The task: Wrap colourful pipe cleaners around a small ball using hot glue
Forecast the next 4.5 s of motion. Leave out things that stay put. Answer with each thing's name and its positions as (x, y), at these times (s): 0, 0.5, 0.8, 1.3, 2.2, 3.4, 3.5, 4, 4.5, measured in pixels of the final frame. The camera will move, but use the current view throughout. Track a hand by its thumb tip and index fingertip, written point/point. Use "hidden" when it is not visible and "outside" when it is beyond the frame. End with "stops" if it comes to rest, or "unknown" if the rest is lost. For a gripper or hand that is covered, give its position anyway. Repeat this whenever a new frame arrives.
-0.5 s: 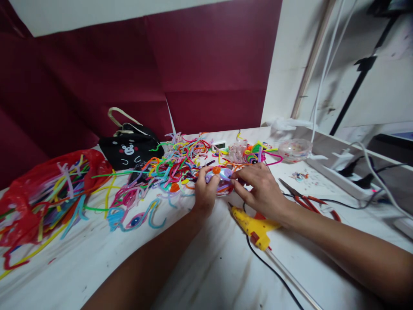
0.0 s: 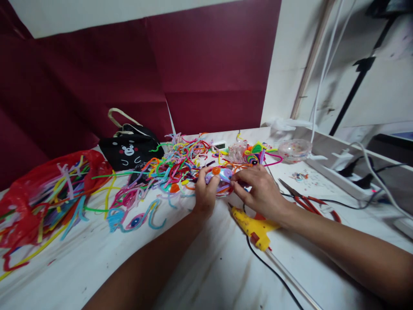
purple pipe-cleaner-wrapped ball with orange spots: (219, 177) (219, 177) (220, 176) (220, 176) (222, 176) (214, 173) (215, 171) (213, 170) (217, 174)
left hand: (219, 175)/(212, 171) (217, 176)/(213, 170) (217, 176)/(213, 171) (218, 175)/(214, 171) (230, 179)/(217, 167) (223, 170)/(212, 164) stops
right hand: (233, 182)/(233, 188) (233, 184)/(234, 184) (230, 184)/(235, 179) (225, 185)/(236, 176) (228, 183)/(238, 174) (282, 225)/(261, 220) (279, 226)/(256, 219) (297, 213)/(279, 207) (311, 207)/(302, 204)

